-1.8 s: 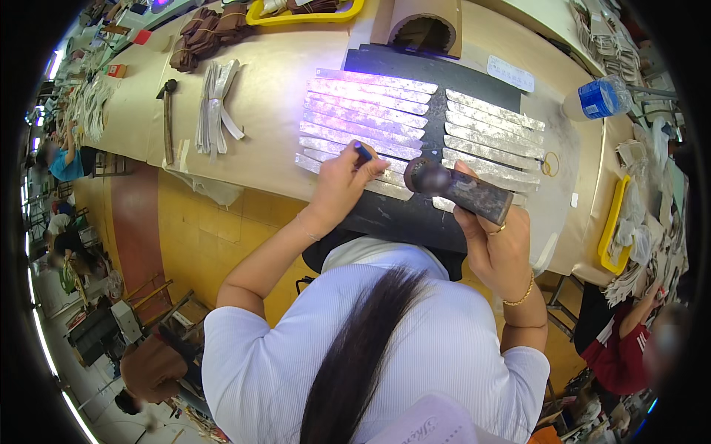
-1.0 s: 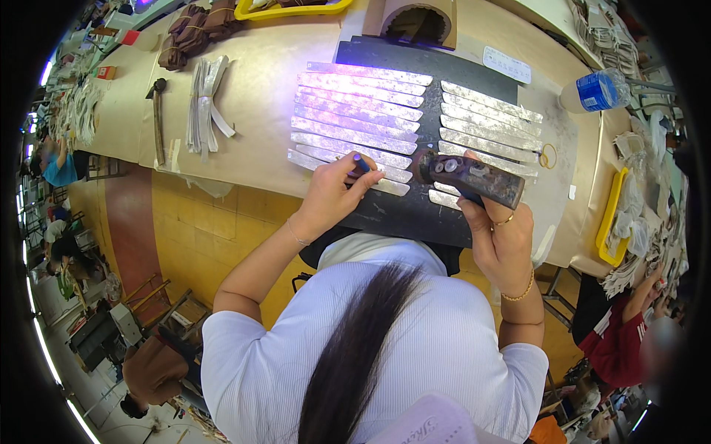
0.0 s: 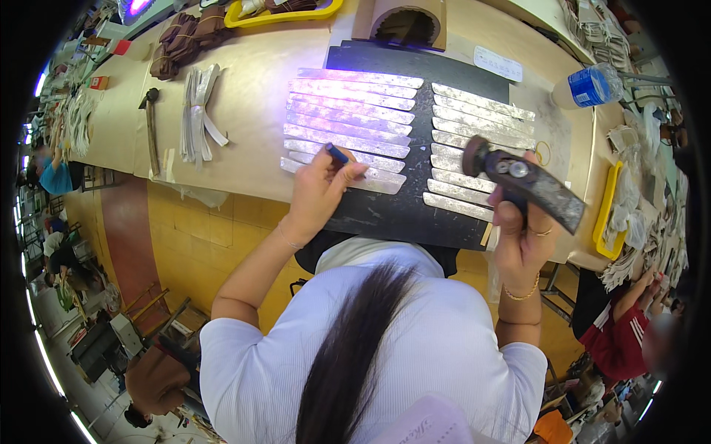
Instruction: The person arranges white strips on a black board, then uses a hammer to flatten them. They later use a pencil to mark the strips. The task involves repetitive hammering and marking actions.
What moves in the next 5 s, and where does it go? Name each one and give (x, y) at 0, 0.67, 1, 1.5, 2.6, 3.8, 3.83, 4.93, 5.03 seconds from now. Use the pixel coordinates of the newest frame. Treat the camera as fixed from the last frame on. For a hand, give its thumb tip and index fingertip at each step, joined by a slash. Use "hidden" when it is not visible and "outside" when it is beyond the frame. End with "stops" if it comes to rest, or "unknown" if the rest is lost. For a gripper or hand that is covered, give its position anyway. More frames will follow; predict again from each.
hammer with blue handle: (518, 186) (572, 182) (566, 171) (498, 93) (539, 121) (548, 134) (548, 134) (545, 125) (551, 127)
small blue metal punch: (337, 155) (450, 71) (449, 73) hidden (456, 86) (448, 98) (448, 97) (457, 100) (454, 94)
left hand: (360, 164)/(353, 163) (458, 83)/(453, 79) (457, 85)/(451, 79) (469, 100)/(462, 88) (469, 103)/(448, 94) (460, 115)/(444, 107) (459, 115)/(444, 107) (466, 117)/(447, 104) (465, 113)/(445, 102)
right hand: (494, 198)/(502, 168) (558, 193)/(576, 162) (554, 185)/(564, 155) (501, 120)/(505, 90) (528, 141)/(538, 121) (536, 154)/(548, 131) (534, 154)/(546, 132) (530, 147)/(547, 115) (537, 148)/(554, 123)

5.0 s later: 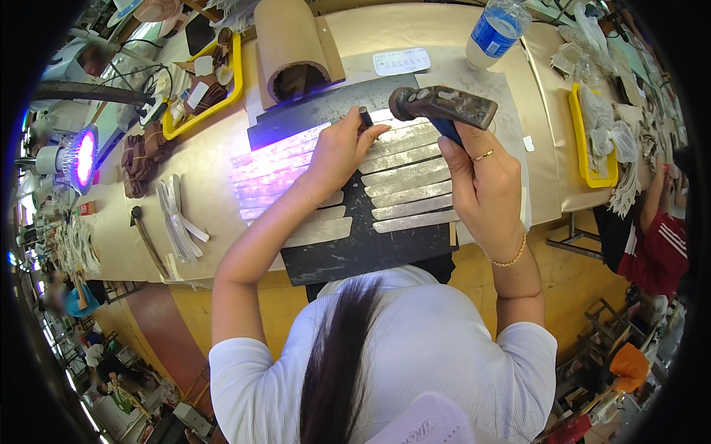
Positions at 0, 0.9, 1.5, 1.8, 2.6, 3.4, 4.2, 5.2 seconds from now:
hammer with blue handle: (443, 114) (437, 125) (457, 131) (453, 141) (482, 159) (476, 160) hidden (471, 168)
small blue metal punch: (366, 118) (374, 134) (368, 129) (369, 138) (384, 149) (369, 134) (380, 153) (381, 158)
left hand: (383, 131)/(362, 129) (390, 147)/(369, 144) (387, 143)/(366, 140) (390, 149)/(371, 148) (394, 164)/(380, 156) (390, 151)/(367, 147) (397, 168)/(375, 165) (396, 169)/(377, 161)
right hand: (441, 142)/(442, 110) (437, 154)/(437, 123) (446, 161)/(449, 122) (449, 168)/(450, 133) (447, 180)/(449, 138) (462, 184)/(468, 151) unknown

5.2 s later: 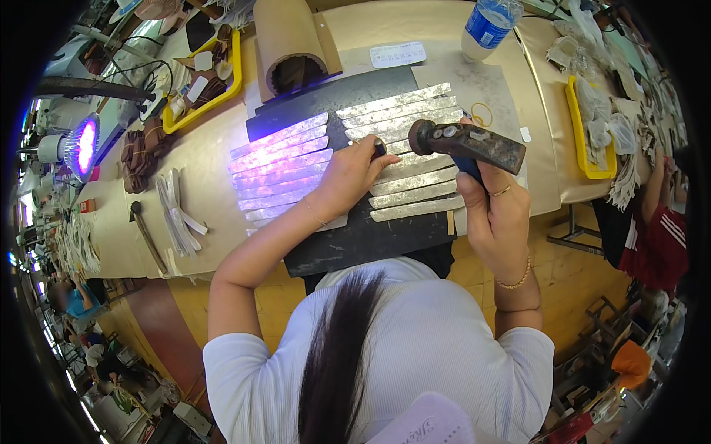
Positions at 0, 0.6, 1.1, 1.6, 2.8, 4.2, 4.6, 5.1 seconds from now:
hammer with blue handle: (467, 149) (467, 151) (469, 151) (477, 161) (456, 200) (490, 236) (485, 198) (483, 196)
small blue metal punch: (379, 148) (380, 152) (388, 160) (378, 150) hidden (408, 193) (389, 171) (388, 192)
left hand: (394, 158)/(375, 151) (398, 166)/(375, 164) (400, 175)/(379, 170) (398, 165)/(376, 162) (412, 191)/(399, 183) (412, 206)/(401, 196) (408, 189)/(386, 183) (403, 206)/(391, 198)
right hand: (461, 173)/(462, 135) (460, 175)/(462, 141) (461, 180)/(464, 141) (460, 184)/(462, 154) (453, 214)/(454, 176) (455, 230)/(457, 190) (473, 215)/(475, 182) (470, 213)/(475, 184)

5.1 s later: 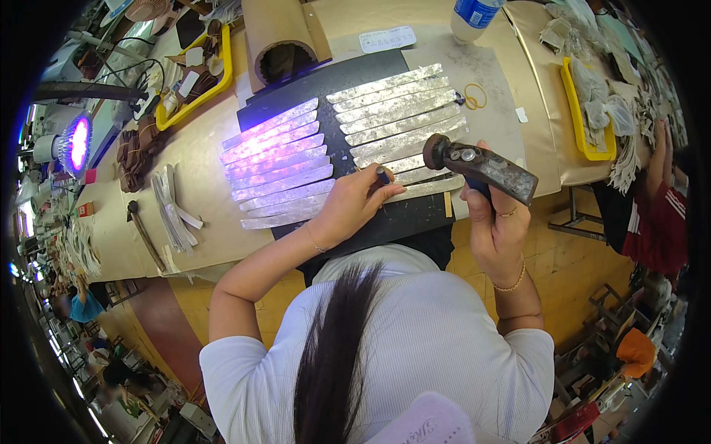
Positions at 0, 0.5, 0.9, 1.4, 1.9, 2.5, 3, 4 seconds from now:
hammer with blue handle: (479, 172) (485, 174) (423, 211) (543, 129) (548, 109) (564, 119) (598, 122) (556, 93)
small blue metal punch: (382, 176) (390, 185) (383, 182) (375, 179) (411, 152) (458, 94) stops
left hand: (399, 190)/(386, 183) (403, 198)/(391, 189) (404, 202)/(405, 192) (395, 188)/(381, 181) (427, 152)/(424, 157) (472, 136)/(464, 107) (449, 160)/(445, 127) (414, 272)/(429, 257)
right hand: (466, 190)/(469, 160) (470, 195)/(478, 153) (441, 225)/(425, 191) (529, 138)/(535, 125) (529, 114)/(538, 107) (528, 121)/(545, 116) (581, 116)/(590, 117) (470, 125)/(471, 125)

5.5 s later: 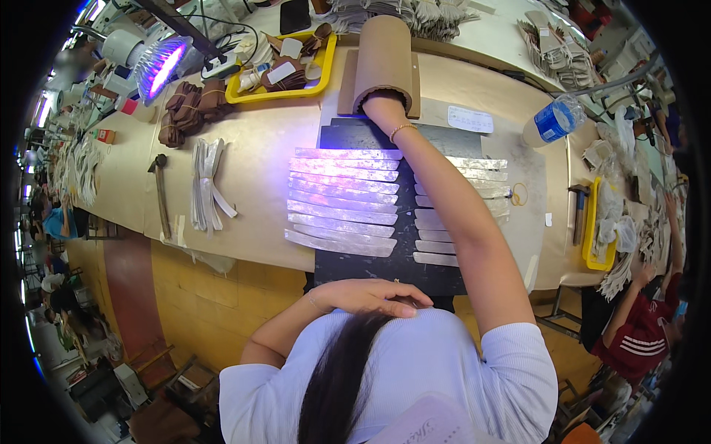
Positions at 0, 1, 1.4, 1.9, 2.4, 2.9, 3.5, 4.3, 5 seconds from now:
green pencil: hidden hidden hidden (478, 153) (492, 168) (532, 186) (491, 195) (442, 206) (509, 202)
yellowish template strip with red writing: hidden hidden hidden hidden hidden (335, 109) (369, 165) (344, 209) (346, 158)
left hand: (416, 315)/(429, 304) (409, 306)/(421, 289) (366, 131)/(362, 132) (371, 112)/(360, 108) (369, 113)/(356, 107) (304, 123)/(301, 118) (265, 123)/(272, 102) (358, 220)/(361, 203) (362, 165)/(363, 155)
right hand: (368, 94)/(367, 93) (368, 95)/(369, 97) (389, 114)/(391, 110) (494, 159)/(494, 152) (509, 176)/(509, 167) (571, 189)/(561, 180) (451, 192)/(432, 198) (414, 210)/(416, 196) (514, 171)/(493, 170)

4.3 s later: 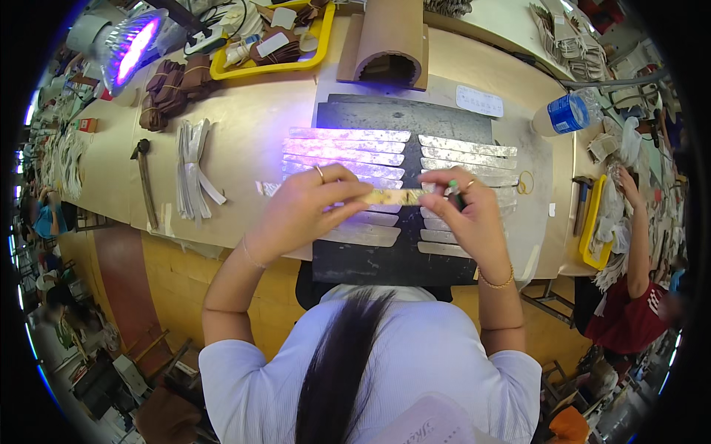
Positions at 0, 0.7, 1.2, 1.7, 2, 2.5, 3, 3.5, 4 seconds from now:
green pencil: (454, 194) (524, 196) (525, 192) (513, 155) (506, 147) (453, 133) (424, 127) (412, 127) (457, 126)
yellowish template strip with red writing: (347, 194) (346, 134) stops
left hand: (363, 206)/(365, 188) (364, 142)/(365, 131) (364, 142)/(366, 130) (365, 142)/(366, 130) stops
right hand: (424, 197)/(426, 182) (532, 164)/(509, 160) (577, 169)/(539, 151) (548, 155)/(525, 149) (504, 144)/(513, 141) (423, 121)/(423, 116) (390, 124)/(396, 127) (380, 126)/(390, 128) (421, 114)/(421, 124)

